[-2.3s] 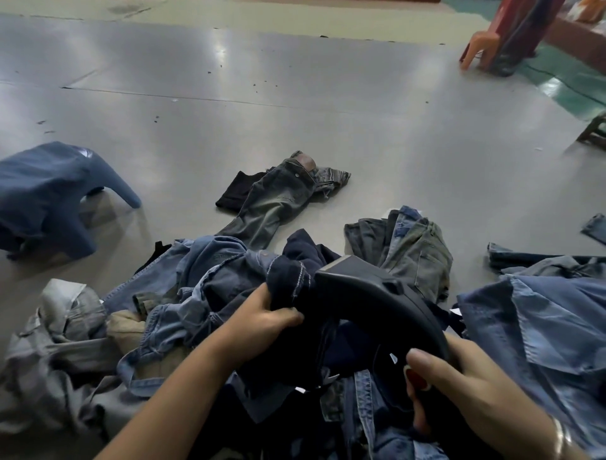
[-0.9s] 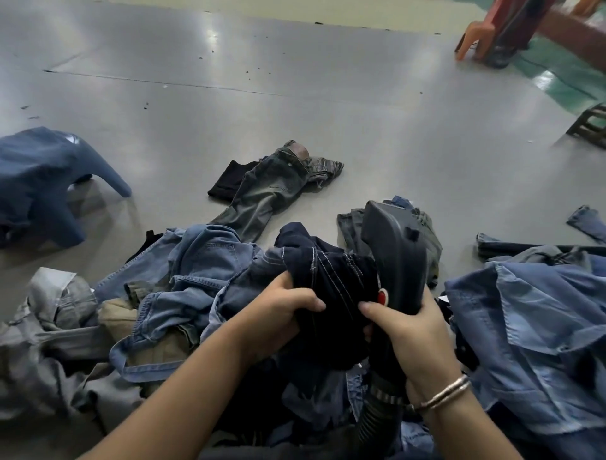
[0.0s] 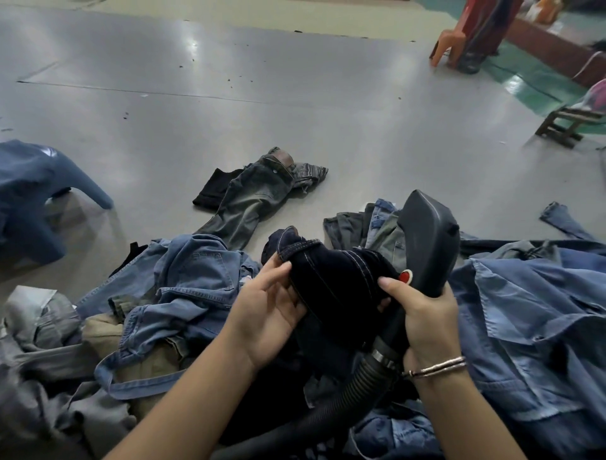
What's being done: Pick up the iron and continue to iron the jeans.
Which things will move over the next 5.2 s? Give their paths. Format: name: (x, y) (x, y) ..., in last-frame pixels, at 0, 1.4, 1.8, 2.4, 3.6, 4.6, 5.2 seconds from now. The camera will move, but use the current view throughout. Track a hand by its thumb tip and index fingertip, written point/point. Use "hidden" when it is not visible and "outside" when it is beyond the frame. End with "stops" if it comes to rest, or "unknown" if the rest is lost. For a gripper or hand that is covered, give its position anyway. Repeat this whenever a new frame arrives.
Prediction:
black handheld iron-like tool with red button and hose: (423, 266) (418, 271) (408, 270) (398, 268) (429, 310) (400, 293) (393, 305)
dark navy jeans with white stitching: (331, 299) (321, 305) (332, 311) (330, 316) (311, 311) (300, 313) (304, 315)
left hand: (294, 263)/(306, 243) (321, 274)/(332, 271) (337, 312)/(346, 290) (316, 316)/(346, 303) (311, 290)/(319, 274) (293, 278)/(303, 265) (308, 297)/(317, 276)
right hand: (377, 277)/(399, 270) (365, 297)/(378, 274) (373, 287)/(387, 277) (376, 296)/(353, 278) (444, 341)/(433, 367) (374, 294)/(390, 344) (383, 316)/(393, 352)

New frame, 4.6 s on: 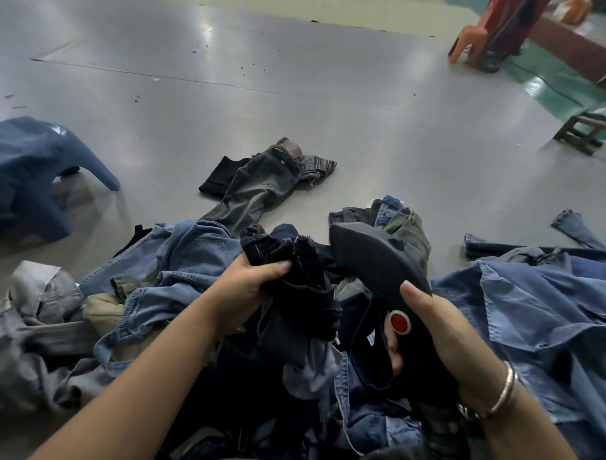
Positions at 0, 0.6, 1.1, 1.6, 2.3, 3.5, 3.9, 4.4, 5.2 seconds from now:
black handheld iron-like tool with red button and hose: (402, 289) (395, 301) (390, 310) (386, 284) (408, 266) (418, 274) (396, 282) (440, 273) (390, 308)
dark navy jeans with white stitching: (298, 304) (302, 306) (300, 314) (308, 311) (326, 295) (329, 321) (330, 327) (319, 324) (300, 332)
left hand: (293, 267)/(304, 255) (307, 288)/(318, 268) (310, 292)/(321, 269) (311, 300)/(321, 277) (311, 306)/(332, 284) (344, 311)/(346, 285) (347, 304)/(351, 288) (340, 291)/(335, 265) (316, 308)/(327, 281)
right hand: (376, 289)/(388, 341) (383, 311)/(391, 349) (371, 316)/(387, 352) (369, 274)/(377, 314) (367, 280)/(378, 271) (390, 286)/(404, 274) (355, 296)/(386, 270) (432, 277)/(418, 268) (389, 291)/(368, 332)

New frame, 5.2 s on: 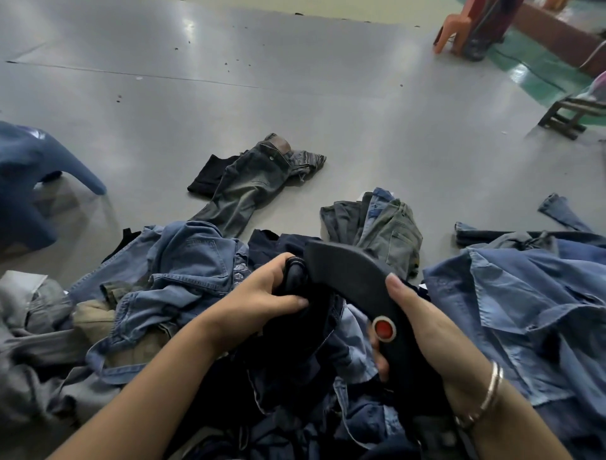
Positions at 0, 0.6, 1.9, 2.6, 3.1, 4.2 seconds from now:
black handheld iron-like tool with red button and hose: (382, 299) (382, 302) (373, 294) (361, 297) (358, 295) (343, 309)
dark navy jeans with white stitching: (294, 327) (291, 325) (277, 312) (265, 295) (265, 283) (292, 313)
left hand: (308, 303)/(318, 275) (289, 312)/(301, 293) (285, 334)/(283, 325) (255, 313)/(258, 311) (262, 284)/(267, 284) (323, 362)/(318, 374)
right hand: (379, 282)/(361, 324) (376, 284)/(365, 333) (367, 269)/(359, 284) (357, 274)/(348, 318) (335, 283)/(336, 296) (314, 326)/(329, 313)

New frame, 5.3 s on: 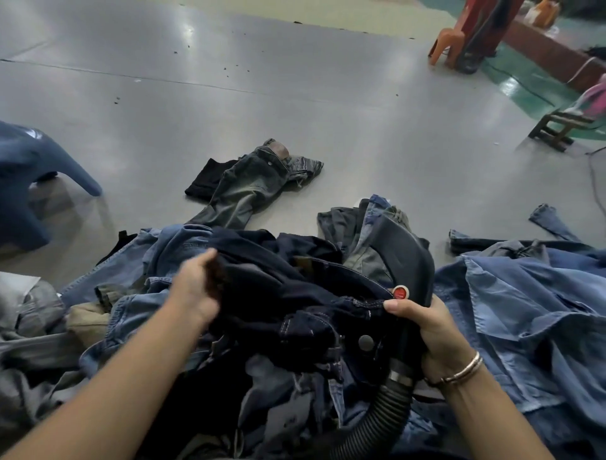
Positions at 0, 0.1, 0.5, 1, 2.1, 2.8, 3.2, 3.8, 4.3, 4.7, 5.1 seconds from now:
black handheld iron-like tool with red button and hose: (412, 277) (422, 276) (401, 269) (393, 274) (416, 273) (428, 264) (414, 268) (386, 284) (395, 280) (365, 273) (391, 274)
dark navy jeans with white stitching: (294, 308) (279, 292) (284, 322) (289, 328) (315, 311) (309, 309) (299, 303) (287, 324) (288, 300) (288, 312) (295, 321)
left hand: (220, 248)/(233, 250) (160, 244)/(175, 239) (310, 313)/(334, 290) (296, 293)/(291, 306) (300, 256)/(307, 242) (296, 285)/(298, 272) (265, 257)/(267, 220) (307, 275)/(273, 302) (271, 237)/(280, 241) (315, 270)/(300, 290) (312, 260)/(312, 276)
right hand: (377, 314)/(381, 298) (392, 306)/(387, 288) (362, 311)/(375, 295) (358, 326)/(365, 296) (374, 275)/(385, 270) (435, 261)/(390, 254) (422, 282)/(373, 255) (373, 314)/(364, 327) (366, 286)/(367, 297) (317, 289)/(334, 278) (407, 242)/(366, 284)

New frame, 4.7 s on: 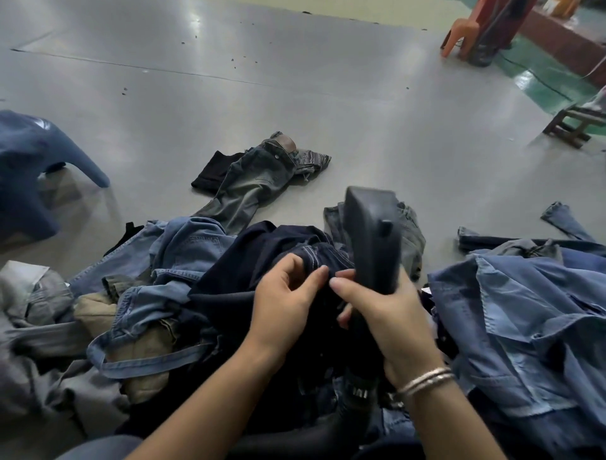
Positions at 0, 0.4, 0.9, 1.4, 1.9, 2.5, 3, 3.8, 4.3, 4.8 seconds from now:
black handheld iron-like tool with red button and hose: (374, 270) (403, 273) (390, 303) (377, 332) (380, 304) (404, 284) (417, 281) (402, 315) (403, 296) (377, 290)
dark navy jeans with white stitching: (294, 308) (300, 318) (300, 319) (299, 327) (301, 330) (296, 331) (313, 324) (310, 322) (315, 328) (306, 327)
left hand: (322, 266)/(306, 286) (320, 256)/(319, 272) (300, 238)/(311, 260) (309, 249)/(321, 269) (328, 261)/(340, 281) (332, 291)/(334, 303) (312, 271)/(331, 266) (320, 269)/(333, 264) (341, 282)/(343, 270) (344, 292)/(362, 314)
right hand: (325, 286)/(342, 275) (421, 239)/(375, 282) unknown

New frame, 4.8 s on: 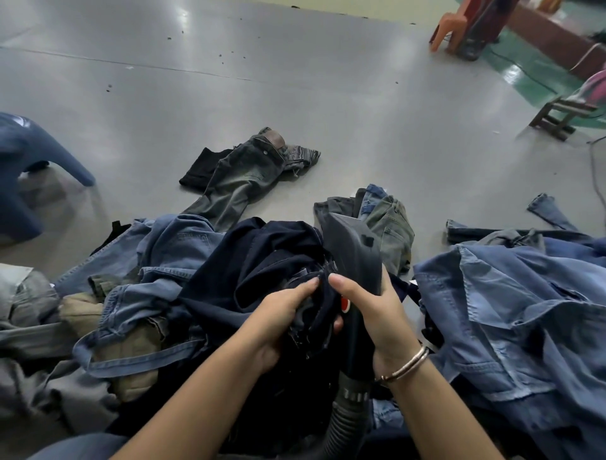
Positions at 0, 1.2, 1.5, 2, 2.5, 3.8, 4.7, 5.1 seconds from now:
black handheld iron-like tool with red button and hose: (358, 280) (394, 285) (384, 295) (364, 278) (399, 260) (385, 321) (393, 297) (395, 294)
dark navy jeans with white stitching: (289, 318) (301, 318) (296, 321) (293, 317) (294, 304) (301, 321) stops
left hand: (326, 283)/(344, 304) (318, 289)/(322, 274) (313, 291)/(321, 276) (310, 265)/(309, 253) (301, 269)/(316, 267) (317, 264)/(330, 269) (319, 272)/(337, 271) (310, 262)/(328, 260)
right hand: (322, 277)/(338, 255) (390, 259)/(361, 287) (372, 268)/(349, 298) (365, 248)/(341, 261) (419, 228)/(366, 246) (376, 306)/(354, 314) (384, 270)/(362, 299) (383, 266)/(363, 308)

